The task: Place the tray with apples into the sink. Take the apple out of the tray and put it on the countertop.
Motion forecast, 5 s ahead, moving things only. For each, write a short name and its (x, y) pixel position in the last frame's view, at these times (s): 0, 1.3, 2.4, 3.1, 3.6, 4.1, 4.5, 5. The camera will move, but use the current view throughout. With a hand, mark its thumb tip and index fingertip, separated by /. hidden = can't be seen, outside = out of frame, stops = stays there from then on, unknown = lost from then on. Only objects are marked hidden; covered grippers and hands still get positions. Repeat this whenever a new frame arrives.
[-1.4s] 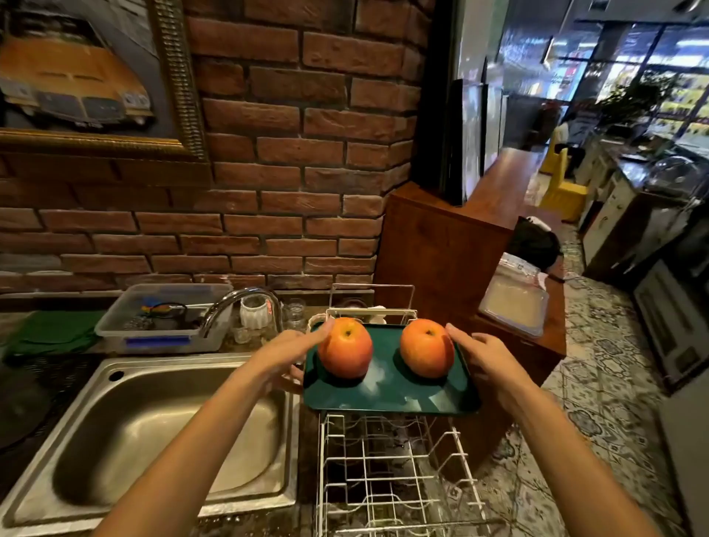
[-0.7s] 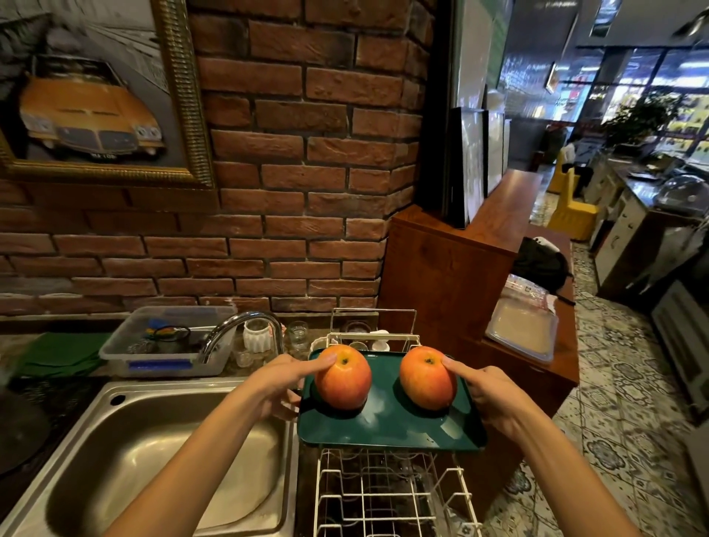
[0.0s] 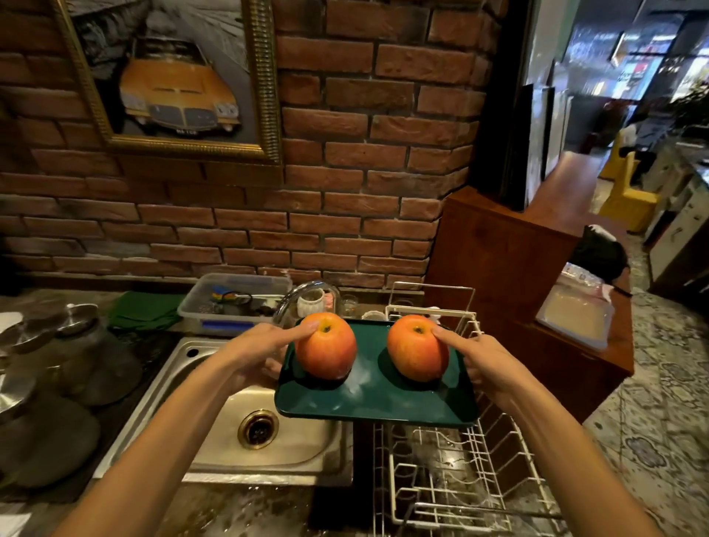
dark green tray: (374, 376) (250, 403) (253, 431) stops
red-orange apple: (418, 348) (293, 404) (285, 433) (280, 429) (279, 432) (276, 421) (258, 409) (184, 454)
red-orange apple: (326, 345) (212, 379) (224, 416) (221, 413) (225, 417) (213, 403) (173, 400) (74, 489)
left hand: (320, 328)/(303, 351) (206, 372)/(206, 378) (217, 419)/(218, 417) (221, 425)/(222, 398) (226, 440)/(231, 402) (222, 420)/(216, 392) (185, 418)/(173, 385) (109, 499)/(74, 463)
right hand: (431, 330)/(454, 356) (287, 385)/(316, 389) (282, 415)/(301, 417) (270, 419)/(290, 398) (260, 439)/(275, 403) (252, 427)/(277, 395) (229, 423)/(255, 382) (144, 487)/(169, 424)

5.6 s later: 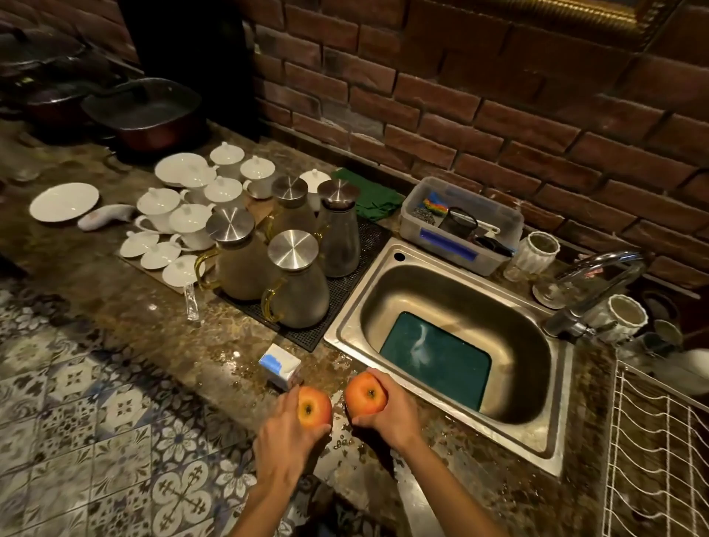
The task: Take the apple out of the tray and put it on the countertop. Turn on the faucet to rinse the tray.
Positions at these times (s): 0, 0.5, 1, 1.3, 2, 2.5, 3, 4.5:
left hand: (336, 424)/(296, 380) (327, 420)/(296, 378) (340, 354)/(331, 341) (402, 321)/(399, 315) (421, 323)/(414, 320) (411, 334)/(401, 332) (408, 334)/(400, 338) (397, 320)/(399, 319)
right hand: (351, 427)/(365, 372) (346, 425)/(360, 372) (431, 359)/(435, 346) (517, 354)/(516, 346) (605, 326)/(600, 334) (598, 328)/(588, 334) (601, 330)/(588, 334) (488, 390)/(478, 392)

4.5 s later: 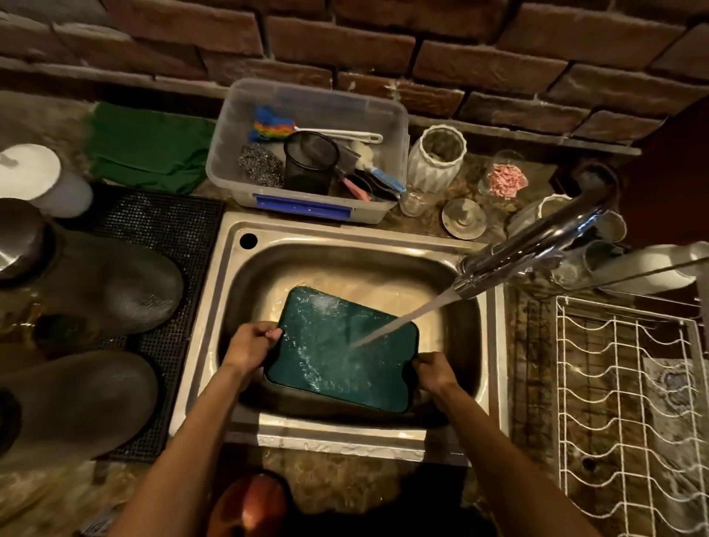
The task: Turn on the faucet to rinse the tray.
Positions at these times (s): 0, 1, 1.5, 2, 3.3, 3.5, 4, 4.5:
dark green tray: (342, 349) (354, 359) (343, 332) (372, 343) (357, 359) (350, 361) (359, 368) (368, 377)
left hand: (279, 332)/(280, 334) (283, 353)/(289, 358) (269, 324)/(268, 315) (296, 353)/(303, 351) (282, 354)/(290, 355) (277, 352)/(283, 352) (282, 357)/(290, 367) (289, 369)/(301, 382)
right hand: (416, 365)/(407, 368) (435, 361)/(423, 362) (422, 347)/(408, 344) (450, 332)/(436, 324) (440, 356)/(423, 353) (432, 358)/(416, 362) (437, 366)/(428, 377) (449, 371)/(443, 380)

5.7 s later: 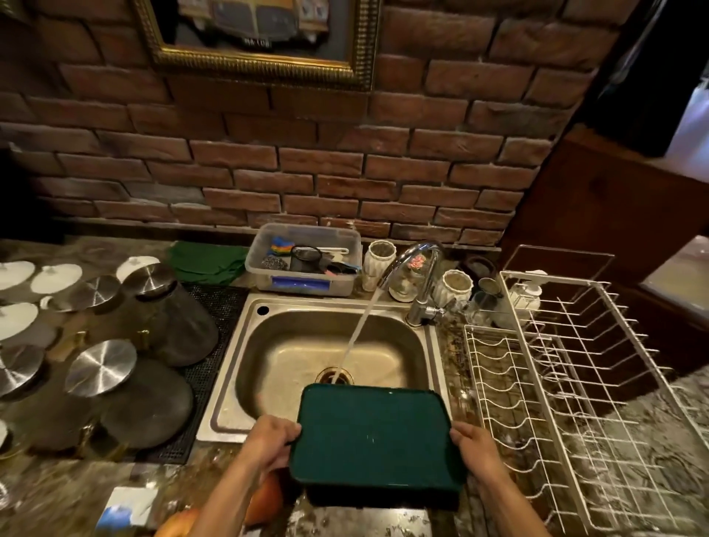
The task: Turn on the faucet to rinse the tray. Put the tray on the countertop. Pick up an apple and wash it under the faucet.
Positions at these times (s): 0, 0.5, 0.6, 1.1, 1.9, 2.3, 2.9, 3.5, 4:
dark green tray: (376, 437) (389, 505) (388, 511) (381, 512) (389, 506) stops
red-orange apple: (261, 498) (261, 498) (261, 498) (261, 498) (261, 498) (259, 488) (289, 427) (348, 351) (351, 361)
left hand: (297, 432)/(305, 442) (308, 508)/(317, 520) (307, 516)/(312, 531) (306, 516)/(306, 533) (233, 475)/(233, 459) (239, 489)/(240, 461) (278, 411)/(282, 402) (344, 324)/(351, 325) (353, 326)/(353, 337)
right hand: (455, 436)/(440, 435) (477, 515)/(469, 501) (475, 520)/(466, 508) (469, 520)/(464, 503) (335, 455)/(339, 435) (248, 489)/(269, 456) (287, 414)/(295, 400) (353, 334)/(350, 328) (358, 333)/(351, 331)

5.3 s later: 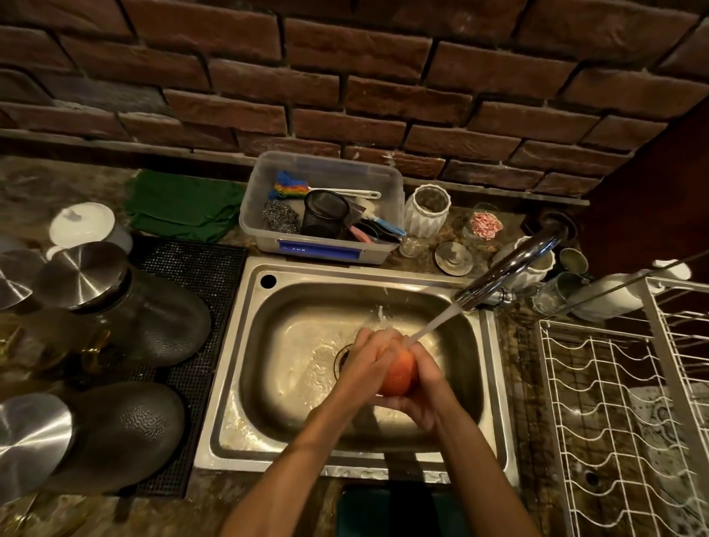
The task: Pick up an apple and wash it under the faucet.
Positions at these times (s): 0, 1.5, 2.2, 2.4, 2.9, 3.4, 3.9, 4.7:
left hand: (400, 338)/(407, 334) (390, 330)/(391, 323) (382, 338)/(387, 330) (387, 332)/(389, 333) (396, 337)/(395, 322) (391, 344)/(397, 335) (398, 338)/(398, 333) (382, 340)/(388, 344)
right hand: (400, 340)/(380, 348) (405, 338)/(404, 331) (403, 344)/(382, 347) (408, 343)/(398, 334) (408, 335)/(390, 335) (402, 350)/(389, 349) (412, 345)/(392, 342) (400, 364)/(402, 344)

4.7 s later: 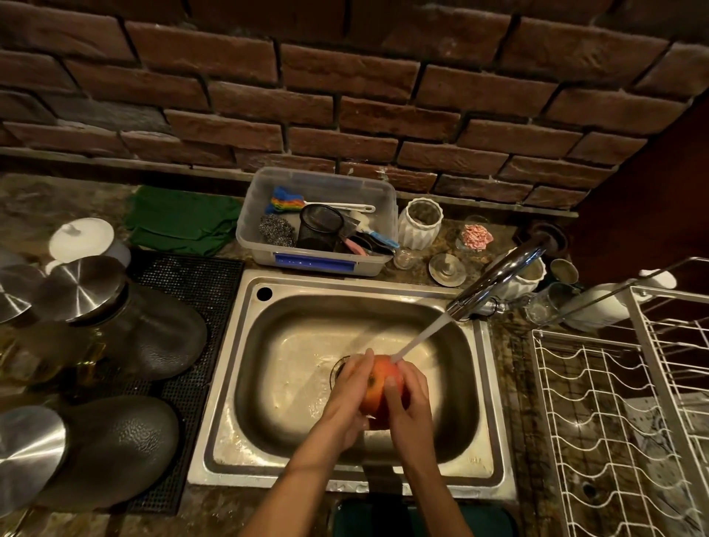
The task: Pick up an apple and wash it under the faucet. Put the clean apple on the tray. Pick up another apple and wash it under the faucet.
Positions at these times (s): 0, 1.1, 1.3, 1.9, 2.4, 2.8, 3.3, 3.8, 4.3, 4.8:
red-orange apple: (380, 387) (379, 390) (375, 397) (374, 427) (384, 506) outside outside outside stops
left hand: (376, 350)/(382, 355) (382, 372)/(381, 357) (378, 377)/(375, 363) (373, 414)/(377, 402) (379, 520)/(369, 478) outside outside outside outside outside
right hand: (393, 375)/(396, 355) (400, 374)/(402, 378) (398, 376)/(390, 382) (390, 415)/(385, 415) (400, 525)/(398, 503) outside outside outside outside outside

